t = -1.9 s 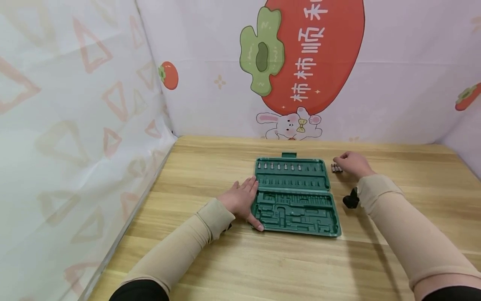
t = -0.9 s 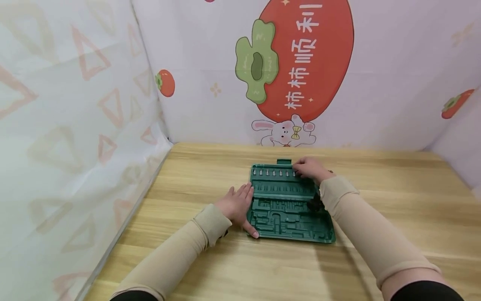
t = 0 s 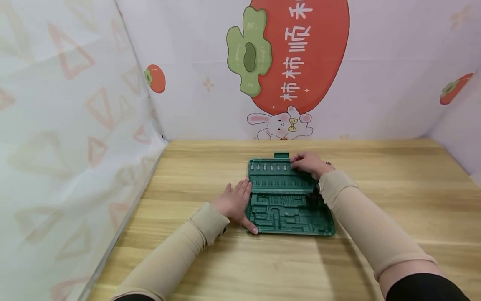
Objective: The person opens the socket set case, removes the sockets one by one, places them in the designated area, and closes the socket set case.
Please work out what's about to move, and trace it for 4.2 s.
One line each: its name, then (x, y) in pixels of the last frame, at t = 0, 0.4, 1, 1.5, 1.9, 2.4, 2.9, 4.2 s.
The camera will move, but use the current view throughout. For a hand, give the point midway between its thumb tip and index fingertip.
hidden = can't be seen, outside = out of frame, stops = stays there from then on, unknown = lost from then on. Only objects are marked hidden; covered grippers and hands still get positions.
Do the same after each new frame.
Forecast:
small silver socket: (292, 167) (292, 166) (293, 166) (297, 160) (317, 158) (319, 152) (335, 157) (337, 165)
right hand: (291, 164) (293, 165) (294, 166) (299, 156) (316, 153) (319, 149) (337, 152) (339, 161)

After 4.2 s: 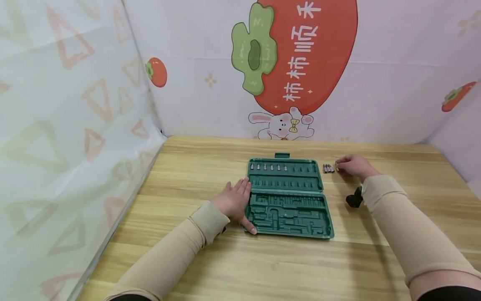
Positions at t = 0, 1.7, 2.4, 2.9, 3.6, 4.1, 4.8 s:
small silver socket: (286, 168) (286, 168) (286, 168) (286, 167) (286, 167) (287, 165) (299, 169)
right hand: (338, 164) (327, 155) (285, 164) (286, 163) (287, 164) (287, 162) (299, 164)

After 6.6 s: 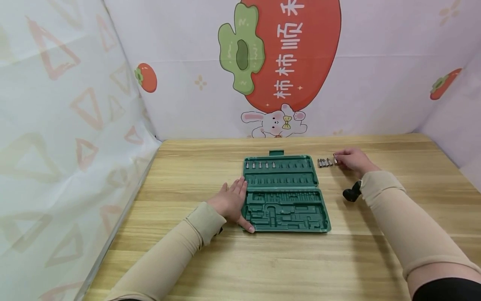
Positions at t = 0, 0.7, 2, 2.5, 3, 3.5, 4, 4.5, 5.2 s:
small silver socket: (274, 165) (274, 165) (274, 165) (274, 165) (274, 164) (274, 163) (277, 158) (293, 157) (332, 152)
right hand: (337, 156) (334, 157) (325, 149) (274, 158) (271, 161) (273, 161) (278, 155) (294, 150) (333, 145)

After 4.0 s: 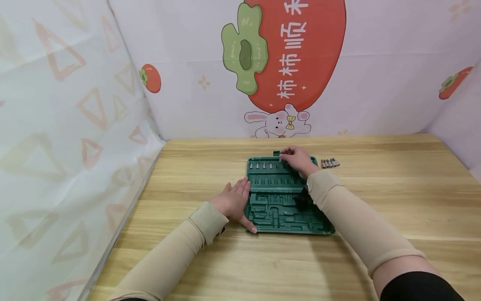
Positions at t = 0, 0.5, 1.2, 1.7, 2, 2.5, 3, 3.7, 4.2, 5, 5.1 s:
small silver socket: (280, 159) (297, 157) (336, 153) (344, 160) (342, 161) stops
right hand: (281, 155) (297, 151) (337, 146) (346, 155) (343, 156) (342, 158) (341, 158) (343, 158) (314, 146) (269, 160) (269, 160)

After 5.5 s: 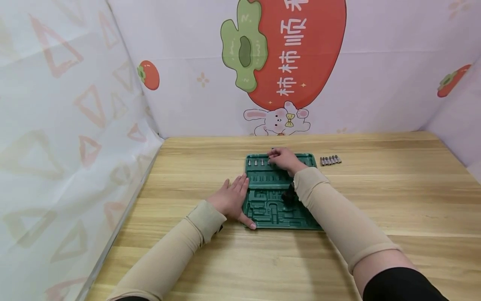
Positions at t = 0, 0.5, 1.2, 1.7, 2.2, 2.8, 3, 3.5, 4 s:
small silver socket: (269, 162) (269, 161) (270, 159) (283, 151) (296, 149) (323, 147) (334, 147) (345, 153) (343, 158)
right hand: (269, 158) (269, 160) (271, 156) (286, 146) (297, 143) (323, 142) (334, 141) (345, 149) (345, 153)

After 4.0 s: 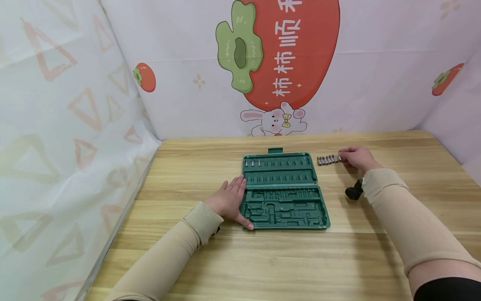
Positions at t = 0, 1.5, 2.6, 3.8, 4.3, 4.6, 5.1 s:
small silver socket: (259, 163) (259, 163) (259, 163) (259, 161) (270, 155) (284, 150) (316, 143)
right hand: (342, 153) (339, 147) (257, 157) (259, 159) (271, 152) (284, 147) (315, 138)

